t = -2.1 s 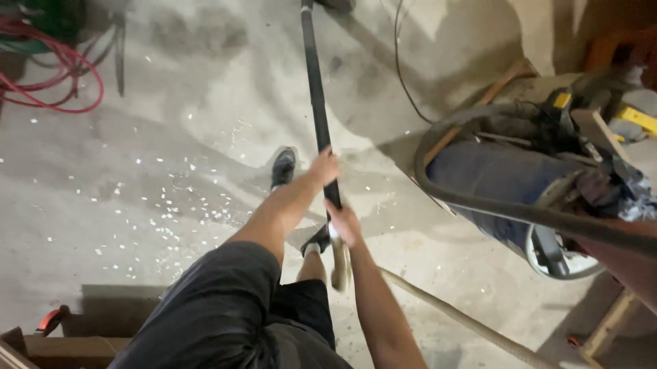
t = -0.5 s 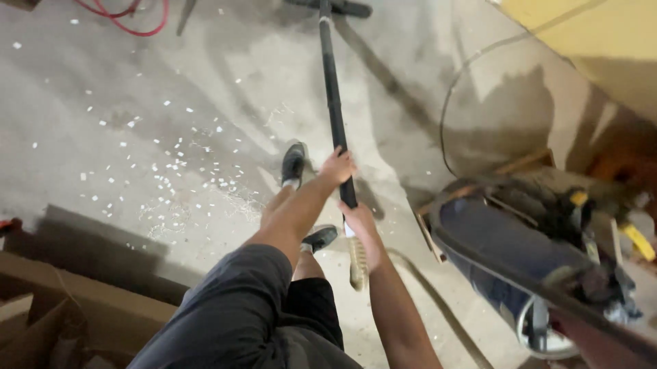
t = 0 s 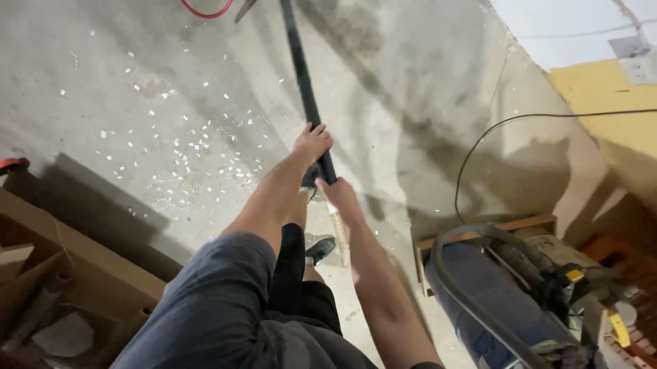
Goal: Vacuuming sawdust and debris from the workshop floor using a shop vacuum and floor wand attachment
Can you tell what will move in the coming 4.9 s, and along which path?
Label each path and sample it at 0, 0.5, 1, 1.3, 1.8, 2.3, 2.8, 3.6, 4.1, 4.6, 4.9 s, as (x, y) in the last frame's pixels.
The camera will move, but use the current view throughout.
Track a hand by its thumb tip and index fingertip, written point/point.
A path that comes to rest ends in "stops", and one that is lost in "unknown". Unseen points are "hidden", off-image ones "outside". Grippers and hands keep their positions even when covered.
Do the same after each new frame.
black wand section with floor nozzle: (289, 23) (290, 113) (310, 198) (267, 137) (104, 56) (119, 57) (221, 157) (29, 72) (38, 72) (124, 125) (194, 180)
plain black vacuum tube: (316, 131) (330, 222) (346, 304) (320, 239) (199, 149) (193, 132) (286, 266) (164, 159) (105, 115) (222, 213) (282, 271)
beige ribbed vacuum hose: (342, 236) (359, 335) (436, 362) (404, 368) (241, 253) (233, 237) (347, 363) (219, 255) (160, 195) (267, 311) (359, 352)
left hand: (329, 146)/(330, 145) (342, 232)/(344, 228) (350, 331)/(359, 320) (338, 245)/(337, 242) (234, 155)/(238, 153) (228, 143)/(233, 138) (301, 283)/(311, 272) (208, 161)/(211, 161) (148, 124)/(155, 120) (253, 226)/(257, 224) (296, 294)/(301, 287)
right hand: (315, 183)/(331, 189) (334, 277)/(344, 282) (351, 365)/(365, 367) (323, 293)/(340, 293) (195, 200)/(219, 205) (182, 185)/(210, 190) (290, 320)/(305, 326) (168, 211)/(186, 215) (103, 164)/(135, 162) (228, 266)/(251, 263) (297, 330)/(318, 321)

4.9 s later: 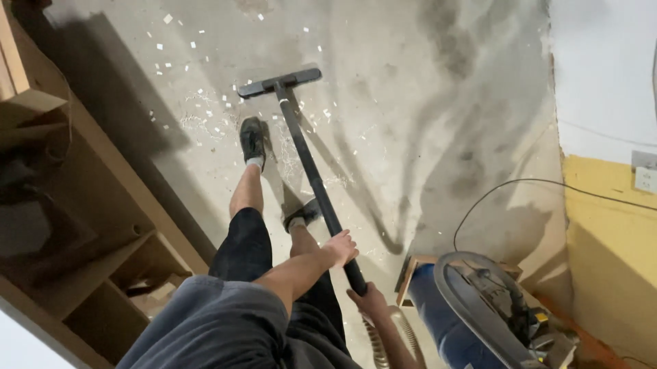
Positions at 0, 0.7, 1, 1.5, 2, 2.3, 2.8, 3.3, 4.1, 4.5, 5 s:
black wand section with floor nozzle: (288, 114) outside outside (179, 9) (304, 142) (324, 164) (257, 19) (297, 65) (325, 203) (220, 125) (153, 90)
plain black vacuum tube: (338, 234) (293, 132) (216, 46) (261, 114) (341, 243) (349, 270) (285, 122) (316, 178) (334, 317) (276, 218) (223, 169)
beige ribbed vacuum hose: (406, 326) (346, 289) (357, 276) (373, 257) (425, 347) outside (376, 283) (406, 290) outside (398, 329) (364, 274)
left hand: (346, 259)/(350, 254) (318, 148)/(316, 147) (240, 70)/(243, 64) (271, 124)/(275, 121) (347, 255)/(353, 251) (352, 284)/(353, 284) (279, 126)/(290, 122) (313, 184)/(322, 179) (328, 327)/(332, 324) (282, 219)/(282, 218) (225, 165)/(230, 161)
right hand: (345, 292)/(362, 290) (301, 190)/(315, 188) (231, 95)/(251, 93) (287, 159)/(294, 157) (358, 298)/(368, 296) (359, 329)/(370, 326) (301, 165)/(304, 160) (325, 226)/(333, 223) outside (301, 267)/(303, 259) (250, 205)/(253, 201)

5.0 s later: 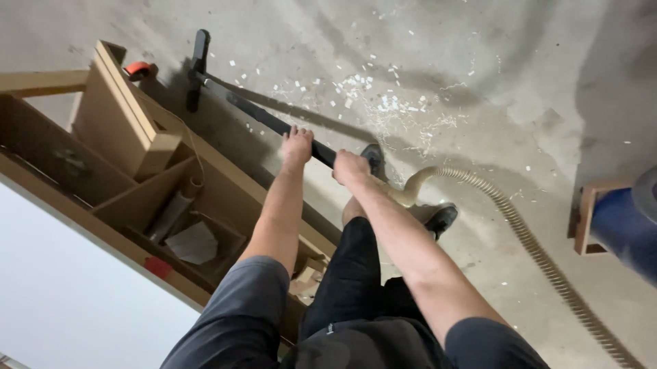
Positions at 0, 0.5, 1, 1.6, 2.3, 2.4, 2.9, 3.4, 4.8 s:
black wand section with floor nozzle: (220, 90) (340, 137) (458, 190) (333, 143) (363, 118) (399, 130) (496, 200) (551, 105) (437, 121)
plain black vacuum tube: (306, 145) (433, 213) (540, 308) (423, 222) (444, 211) (474, 232) (527, 330) (500, 222) (511, 332)
beige ribbed vacuum hose: (510, 215) (618, 350) outside outside (615, 332) outside outside outside outside
left hand: (311, 143)/(313, 137) (440, 213)/(444, 207) (546, 319)/(550, 312) (433, 220)/(429, 222) (448, 205)/(449, 197) (475, 236)/(480, 226) (524, 338)/(525, 333) (493, 226)/(492, 222) (470, 159)/(465, 165)
right hand: (340, 170)/(343, 166) (475, 265)/(484, 253) outside (468, 277)/(474, 259) (484, 276)/(493, 263) (516, 306)/(525, 296) outside (499, 293)/(505, 286) outside

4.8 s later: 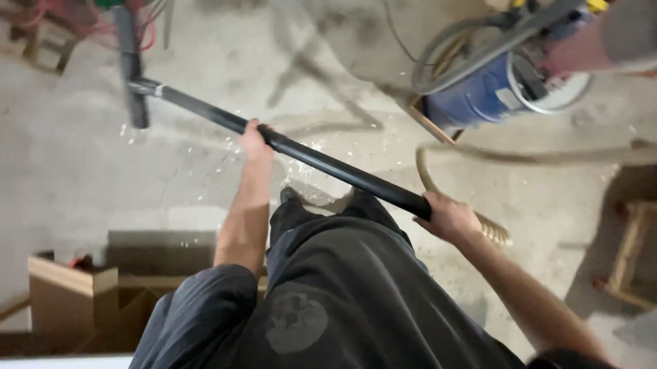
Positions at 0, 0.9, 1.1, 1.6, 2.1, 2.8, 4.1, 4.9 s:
black wand section with floor nozzle: (174, 96) (75, 50) (93, 51) (107, 78) (225, 105) (254, 125) (228, 174) (126, 198)
plain black vacuum tube: (349, 176) (325, 169) (327, 170) (353, 167) (361, 129) (362, 122) (315, 152) (130, 121)
beige ribbed vacuum hose: (513, 157) (553, 225) (557, 200) (523, 150) (555, 188) (558, 161) (517, 179) (220, 133)
left hand: (257, 117)/(260, 122) (218, 87)/(214, 93) (226, 98)/(221, 101) (203, 105)/(202, 108) (244, 188)/(236, 184) (214, 221)/(208, 208) (261, 254)/(244, 252) (173, 219)/(175, 221)
right hand: (416, 220)/(425, 199) (382, 225)/(395, 207) (385, 223)/(395, 208) (411, 222)/(417, 205) (404, 181)/(415, 160) (411, 171)/(418, 157) (353, 187)/(360, 175) (165, 134)/(163, 119)

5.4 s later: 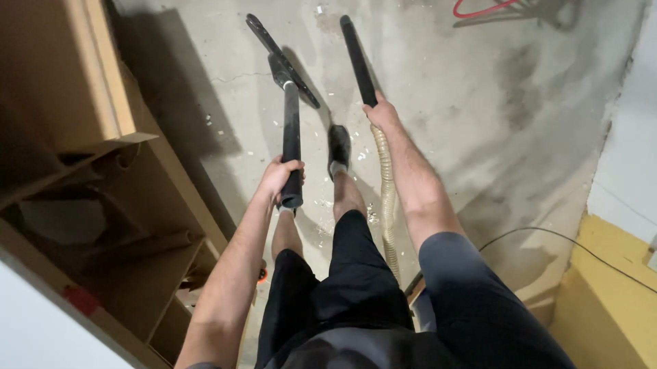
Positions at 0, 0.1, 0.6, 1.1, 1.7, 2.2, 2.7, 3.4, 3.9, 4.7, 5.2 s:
black wand section with floor nozzle: (292, 105) (294, 98) (298, 90) (288, 110) (286, 108) (285, 109) (284, 113) (293, 121) (287, 150) (253, 202) (248, 218)
plain black vacuum tube: (358, 62) (357, 62) (358, 54) (350, 28) (346, 23) (337, 33) (325, 48) (393, 54) (352, 126) (308, 141) (286, 153)
beige ribbed vacuum hose: (388, 195) (392, 196) (390, 185) (386, 172) (374, 160) (369, 167) (364, 173) (394, 185) (401, 225) (362, 264) (344, 247)
left hand: (304, 164)/(297, 160) (306, 156)/(300, 153) (307, 140)/(293, 135) (303, 148)/(286, 144) (299, 145)/(293, 141) (299, 147)/(289, 142) (299, 149)/(282, 144) (303, 173)/(287, 163) (296, 202)/(279, 193) (261, 247)/(250, 234) (258, 261)/(249, 250)
right hand: (362, 106)/(376, 92) (361, 104)/(373, 91) (358, 96)/(371, 85) (351, 66)/(364, 59) (348, 58)/(353, 49) (341, 69)/(355, 58) (323, 94)/(340, 80) (386, 96)/(398, 91) (361, 163)/(370, 152) (317, 172)/(329, 158) (298, 185)/(308, 170)

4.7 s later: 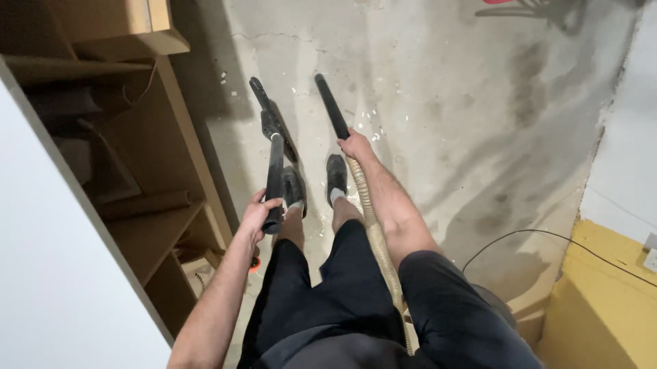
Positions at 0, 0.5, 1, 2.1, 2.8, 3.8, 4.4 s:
black wand section with floor nozzle: (276, 152) (266, 172) (247, 179) (237, 186) (261, 176) (257, 185) (258, 183)
plain black vacuum tube: (332, 107) (307, 117) (257, 109) (269, 149) (344, 142) (338, 134) (293, 161)
beige ribbed vacuum hose: (377, 241) (358, 222) (370, 248) hidden (364, 228) (363, 237) (344, 229)
left hand: (282, 199)/(266, 190) (274, 218)/(261, 212) (264, 223)/(252, 218) (255, 226)/(245, 222) (268, 219)/(253, 212) (265, 228)/(251, 220) (267, 228)/(252, 219)
right hand: (339, 139)/(350, 129) (316, 152)/(327, 139) (276, 142)/(286, 126) (284, 179)/(294, 161) (344, 175)/(354, 166) (335, 171)/(344, 168) (306, 194)/(315, 179)

